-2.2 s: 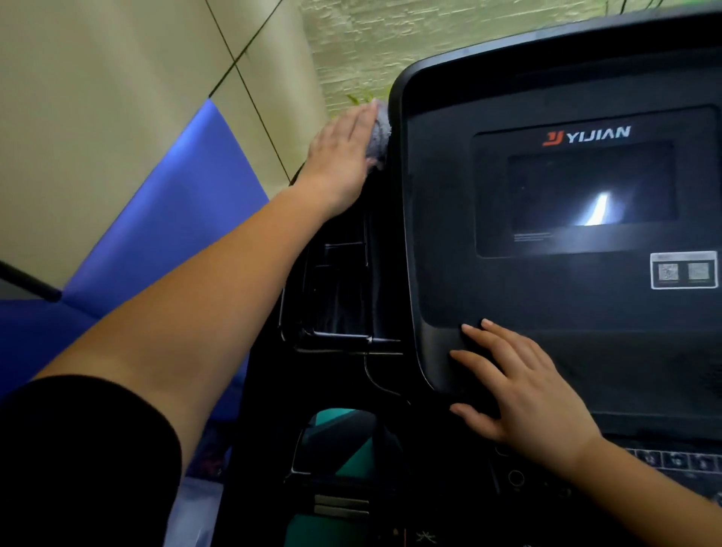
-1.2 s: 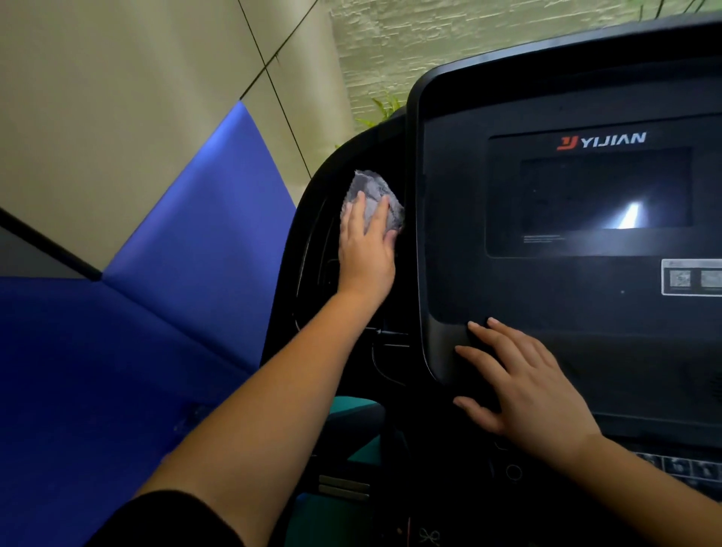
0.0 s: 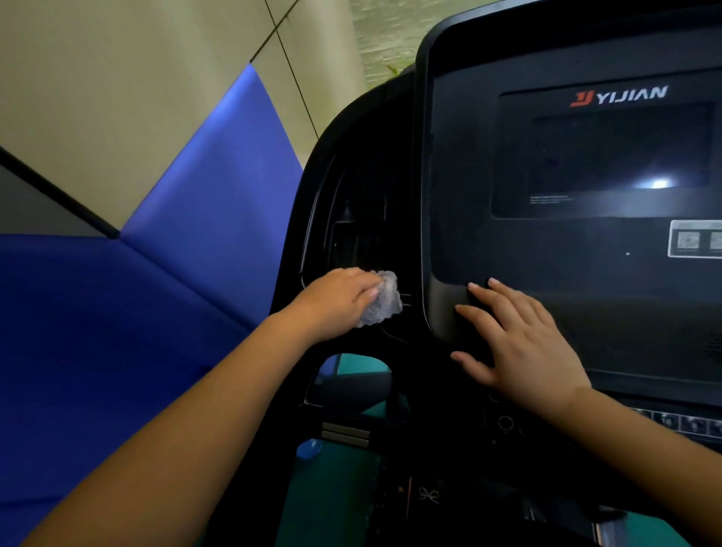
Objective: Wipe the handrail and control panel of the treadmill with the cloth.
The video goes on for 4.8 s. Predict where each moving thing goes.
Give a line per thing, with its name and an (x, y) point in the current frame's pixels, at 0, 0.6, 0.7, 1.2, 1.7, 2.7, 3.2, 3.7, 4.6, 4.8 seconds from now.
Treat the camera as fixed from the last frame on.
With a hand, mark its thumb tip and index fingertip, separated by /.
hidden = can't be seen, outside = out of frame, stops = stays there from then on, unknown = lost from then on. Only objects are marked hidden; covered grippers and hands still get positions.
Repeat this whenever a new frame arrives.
gray cleaning cloth: (381, 299) (406, 305) (408, 306) (341, 291) (369, 200) (349, 261) (373, 269) (374, 280) (387, 281) (384, 280)
left hand: (375, 287)/(384, 283) (406, 292)/(405, 271) (412, 292)/(406, 276) (345, 282)/(342, 274) (373, 209)/(363, 171) (352, 274)/(349, 259) (375, 269)/(377, 261) (366, 273)/(370, 274) (388, 274)/(382, 269) (396, 284)/(380, 270)

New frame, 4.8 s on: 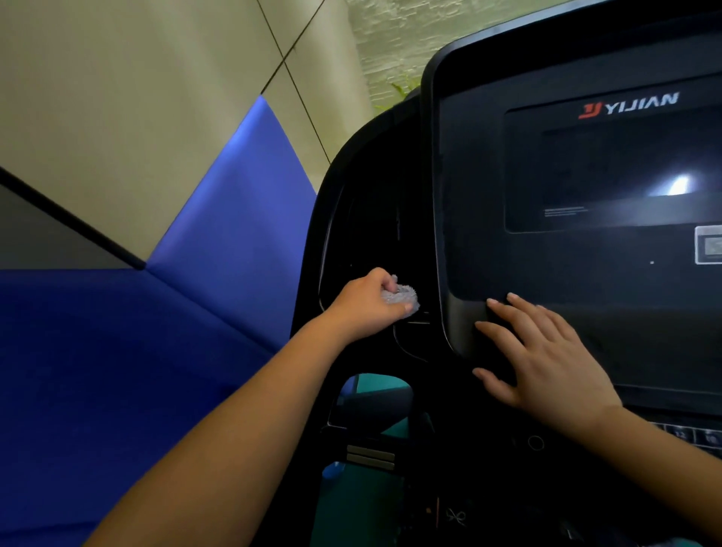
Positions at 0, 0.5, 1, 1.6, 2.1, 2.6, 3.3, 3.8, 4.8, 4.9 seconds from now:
gray cleaning cloth: (402, 299) (367, 282) (377, 298) (413, 294) (293, 370) (329, 207) (280, 443) outside outside outside
left hand: (413, 302)/(397, 289) (364, 281)/(351, 271) (377, 301)/(364, 287) (422, 314)/(418, 303) (300, 401)/(283, 365) (333, 225)/(326, 189) (277, 468)/(275, 424) outside outside outside
right hand: (480, 369)/(485, 328) (481, 371)/(485, 328) (479, 371)/(484, 328) (481, 371)/(487, 329) (481, 370)/(486, 326) (480, 368)/(489, 325) (479, 373)/(489, 326) (504, 409)/(499, 359) outside outside

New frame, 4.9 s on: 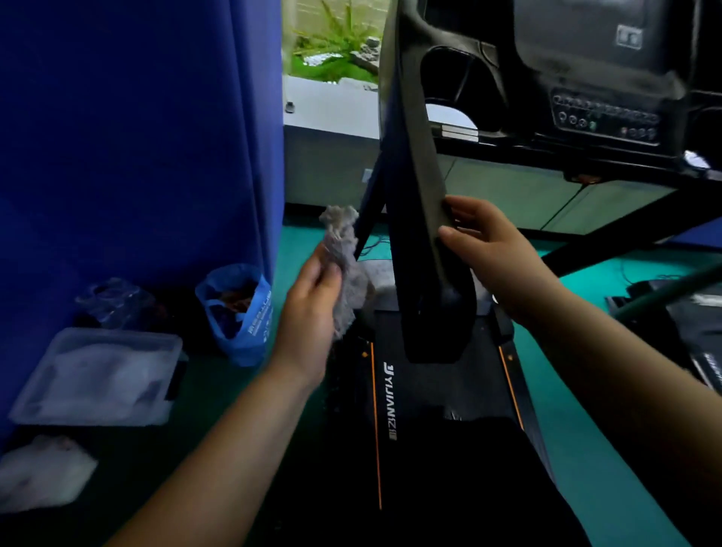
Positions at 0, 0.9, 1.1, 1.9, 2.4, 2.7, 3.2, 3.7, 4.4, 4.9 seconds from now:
gray cleaning cloth: (345, 268) (403, 173) (397, 134) (391, 175) (405, 308) (447, 297) (436, 373) (368, 352) (401, 169) (385, 149)
left hand: (341, 263)/(346, 238) (406, 189)/(400, 164) (397, 147)/(395, 130) (389, 194)/(390, 179) (412, 321)/(407, 298) (439, 308)/(443, 280) (457, 393)/(424, 363) (364, 363)/(336, 331) (391, 177)/(395, 164) (387, 158)/(388, 152)
right hand: (437, 228)/(440, 201) (433, 213)/(440, 201) (431, 214)/(438, 202) (435, 214)/(439, 203) (438, 217)/(441, 202) (444, 220)/(444, 202) (448, 216)/(448, 197) (446, 219)/(446, 201) (434, 212)/(442, 197) (433, 215)/(442, 197)

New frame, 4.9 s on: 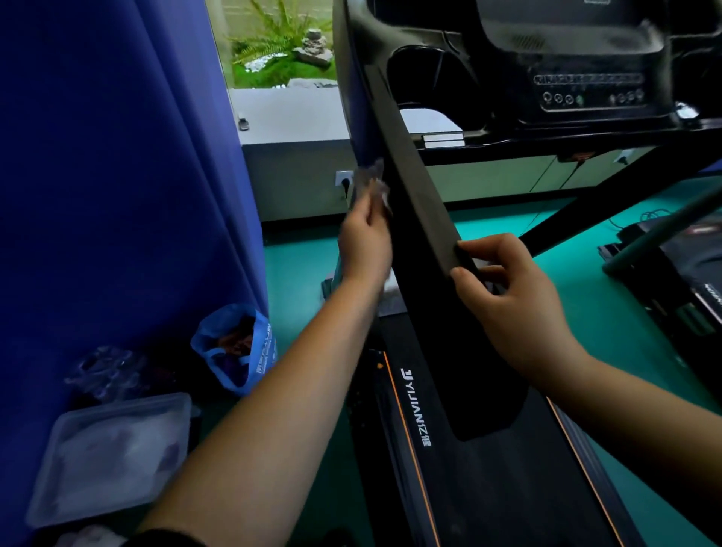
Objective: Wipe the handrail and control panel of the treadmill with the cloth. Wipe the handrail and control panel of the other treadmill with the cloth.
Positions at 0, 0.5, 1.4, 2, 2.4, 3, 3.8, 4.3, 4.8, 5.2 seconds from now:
gray cleaning cloth: (371, 184) (382, 240) (412, 405) (629, 310) (497, 315) (528, 345) (471, 338) (514, 409) outside outside
left hand: (377, 195)/(375, 184) (389, 249)/(408, 258) (399, 404)/(391, 367) (471, 289)/(483, 254) (456, 348)/(465, 326) (502, 347)/(471, 288) (493, 347)/(462, 284) (516, 359)/(464, 284) (464, 515)/(464, 468) outside
right hand: (452, 267)/(458, 246) (454, 266)/(457, 247) (464, 272)/(468, 247) (662, 286)/(672, 265) (510, 340)/(478, 322) (546, 345)/(531, 313) (481, 327)/(460, 304) (514, 409)/(501, 382) outside/(615, 538) outside

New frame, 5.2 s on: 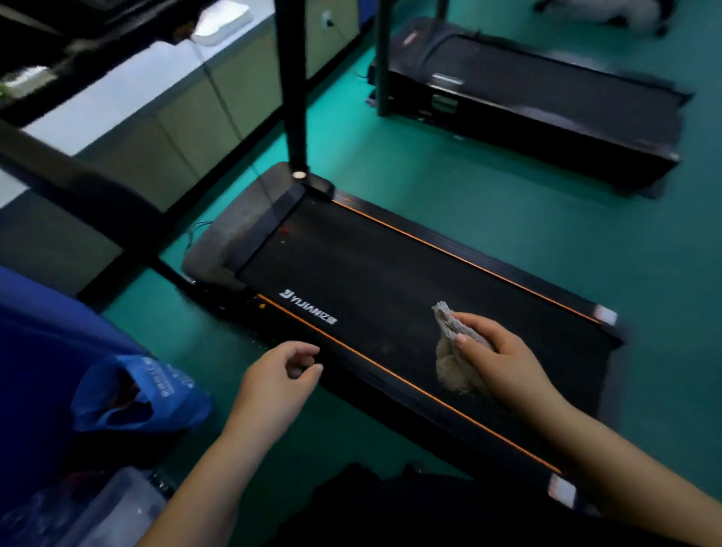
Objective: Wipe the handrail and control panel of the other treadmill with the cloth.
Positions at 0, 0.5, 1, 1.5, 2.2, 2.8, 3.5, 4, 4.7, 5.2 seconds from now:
gray cleaning cloth: (457, 350) outside outside outside outside outside outside outside outside outside
left hand: (319, 370)/(322, 355) (477, 411)/(487, 401) outside outside outside outside outside outside outside outside
right hand: (455, 335)/(447, 313) outside outside outside outside outside outside outside outside outside

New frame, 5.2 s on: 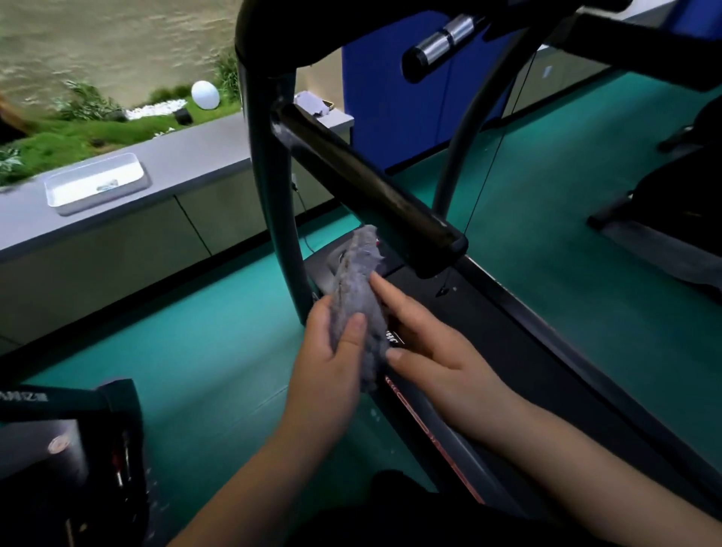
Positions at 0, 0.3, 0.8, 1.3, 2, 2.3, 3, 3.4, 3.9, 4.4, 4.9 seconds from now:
gray cleaning cloth: (359, 295) (391, 195) (444, 217) (371, 158) (318, 116) (376, 190) (299, 118) (409, 232) (340, 155) (279, 109) (282, 119)
left hand: (365, 307)/(361, 288) (393, 239)/(374, 190) (446, 215)/(454, 201) (365, 151)/(372, 153) (299, 97)/(305, 127) (372, 207)/(372, 191) (292, 129)/(288, 123) (423, 253)/(393, 226) (335, 168)/(320, 151) (269, 116)/(272, 116) (270, 122)/(277, 115)
right hand: (389, 355)/(367, 282) (446, 266)/(464, 234) (449, 245)/(456, 225) (443, 237)/(456, 229) (440, 225)/(452, 226) (443, 222)/(453, 230) (441, 209)/(455, 237) (438, 208)/(455, 234) (440, 212)/(454, 238) (442, 216)/(449, 238) (425, 205)/(444, 233)

